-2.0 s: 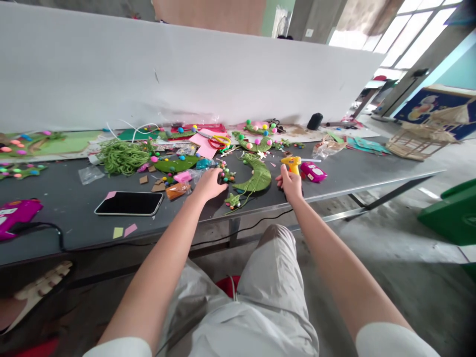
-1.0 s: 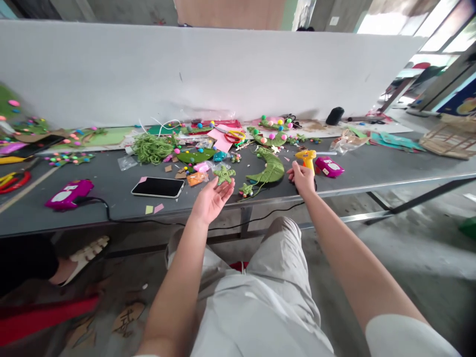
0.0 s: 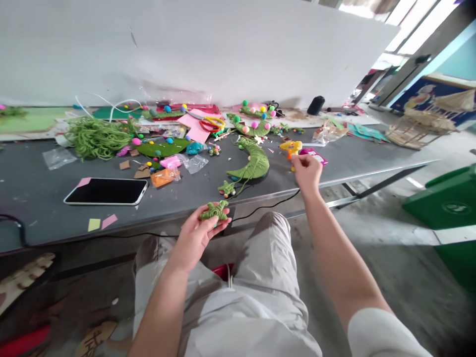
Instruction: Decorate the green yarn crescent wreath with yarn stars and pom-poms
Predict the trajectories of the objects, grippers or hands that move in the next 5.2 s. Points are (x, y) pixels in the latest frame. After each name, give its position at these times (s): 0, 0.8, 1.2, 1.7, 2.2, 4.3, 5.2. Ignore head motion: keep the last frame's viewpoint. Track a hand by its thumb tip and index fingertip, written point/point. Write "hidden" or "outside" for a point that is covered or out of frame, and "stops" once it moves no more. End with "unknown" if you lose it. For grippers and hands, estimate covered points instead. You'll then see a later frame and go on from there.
yellow hot glue gun: (293, 149) (270, 167) (250, 209) (250, 210) (249, 210) (291, 149) (291, 151)
larger green yarn star: (216, 210) (211, 205) (204, 205) (206, 207) (207, 207) (213, 222) (199, 222)
left hand: (219, 217)/(218, 208) (225, 214)/(215, 195) (218, 215)/(205, 193) (222, 217)/(208, 195) (221, 218)/(209, 195) (220, 229)/(215, 212) (206, 228)/(201, 214)
right hand: (292, 155)/(293, 164) (259, 180)/(263, 181) (239, 223)/(242, 223) (240, 222)/(243, 226) (241, 222)/(241, 225) (280, 155)/(290, 160) (227, 207)/(223, 201)

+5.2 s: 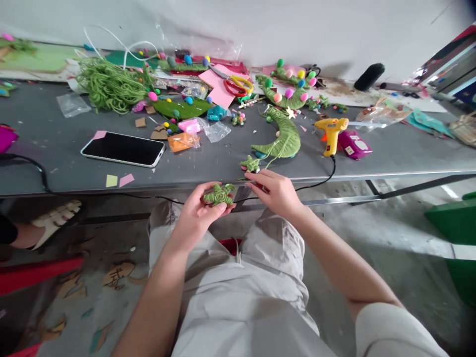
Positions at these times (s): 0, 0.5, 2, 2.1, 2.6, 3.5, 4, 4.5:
larger green yarn star: (219, 195) (222, 192) (228, 163) (228, 163) (229, 162) stops
left hand: (227, 203)/(221, 187) (233, 201)/(224, 183) (226, 162)/(230, 159) (227, 160)/(229, 158) (225, 159)/(227, 163) (223, 164)/(226, 167) (221, 168)/(227, 170) (220, 166)/(225, 173)
right hand: (250, 184)/(244, 177) (261, 179)/(256, 181) (239, 156)/(235, 161) (240, 155)/(235, 160) (240, 154)/(236, 159) (247, 158)/(238, 161) (249, 163)/(240, 167) (249, 161)/(241, 167)

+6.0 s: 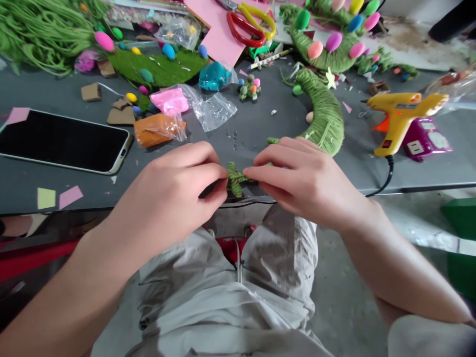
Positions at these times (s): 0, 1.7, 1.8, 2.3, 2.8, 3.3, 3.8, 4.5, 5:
larger green yarn star: (235, 179) (238, 181) (240, 181) (242, 180) (233, 179) (231, 179) (226, 179) stops
left hand: (221, 178)/(226, 187) (207, 183)/(211, 208) (208, 184)/(209, 209) (211, 187)/(213, 206) (206, 196)/(220, 173) (212, 188)/(221, 161) (218, 192)/(222, 169) (218, 193)/(223, 173) (218, 193)/(223, 173)
right hand: (266, 175)/(251, 181) (269, 175)/(252, 180) (270, 175)/(252, 180) (270, 175)/(250, 179) (279, 175)/(263, 174) (305, 154)/(306, 172) (258, 195)/(240, 185) (251, 201)/(228, 186) (259, 197)/(236, 182)

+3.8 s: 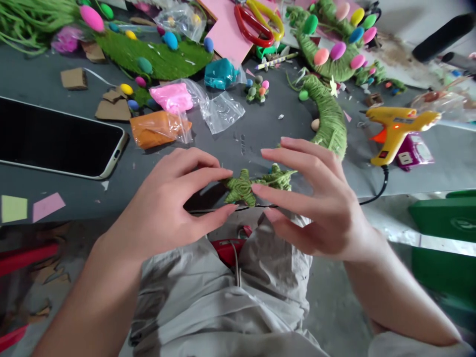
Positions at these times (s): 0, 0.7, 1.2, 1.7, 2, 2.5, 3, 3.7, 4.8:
left hand: (229, 201)/(236, 177) (230, 202)/(236, 181) (229, 202)/(236, 181) (227, 202)/(235, 180) (224, 202)/(234, 178) (224, 198)/(230, 176) (225, 197)/(227, 175) (263, 194)/(265, 166) unknown
right hand: (273, 205)/(258, 195) (265, 212)/(246, 198) (274, 208)/(254, 193) (284, 208)/(267, 192) (322, 187)/(310, 169) (341, 173)/(325, 191) (320, 175)/(318, 180) (367, 156)/(341, 189) unknown

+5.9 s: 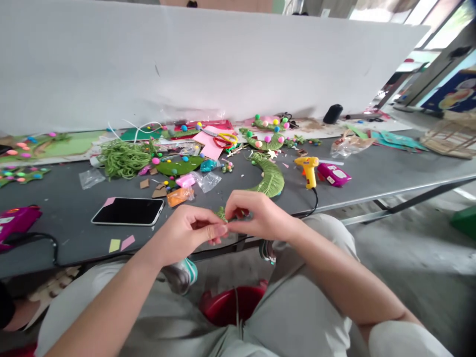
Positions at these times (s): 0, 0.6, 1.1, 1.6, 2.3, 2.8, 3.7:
small green yarn star: (241, 209) (241, 209) (241, 209) (241, 209) (240, 209) (237, 198) (230, 195)
left hand: (231, 229)/(228, 235) (207, 216)/(203, 213) (217, 218)/(214, 198) (226, 227)/(220, 201) (221, 224)/(223, 201) (223, 220)/(221, 197) (225, 220)/(223, 197)
right hand: (225, 228)/(232, 222) (273, 167)/(277, 181) (268, 170)/(269, 172) (258, 195)/(252, 187) (246, 216)/(231, 204) (239, 204)/(230, 191) (248, 202)/(238, 196)

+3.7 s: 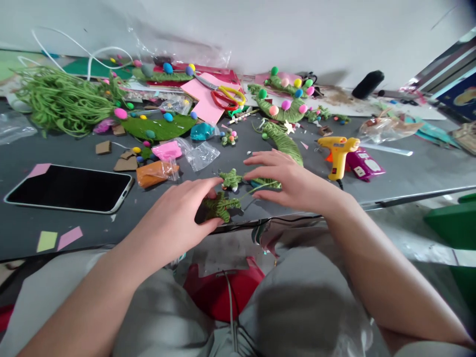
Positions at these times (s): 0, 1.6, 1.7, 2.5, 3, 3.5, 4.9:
green yarn star with pom-poms: (229, 138) (238, 127) (259, 124) (298, 137) (322, 125) (336, 183) (317, 186)
left hand: (222, 215)/(221, 182) (202, 190)/(205, 175) (207, 192)/(207, 177) (313, 175)/(298, 148) (239, 140)/(232, 145) (202, 155)/(203, 155) (232, 217)/(249, 213)
right hand: (257, 193)/(244, 182) (241, 141)/(236, 117) (260, 141)/(261, 112) (320, 150)/(307, 118) (333, 142)/(328, 109) (338, 189)/(320, 171) (320, 195)/(313, 182)

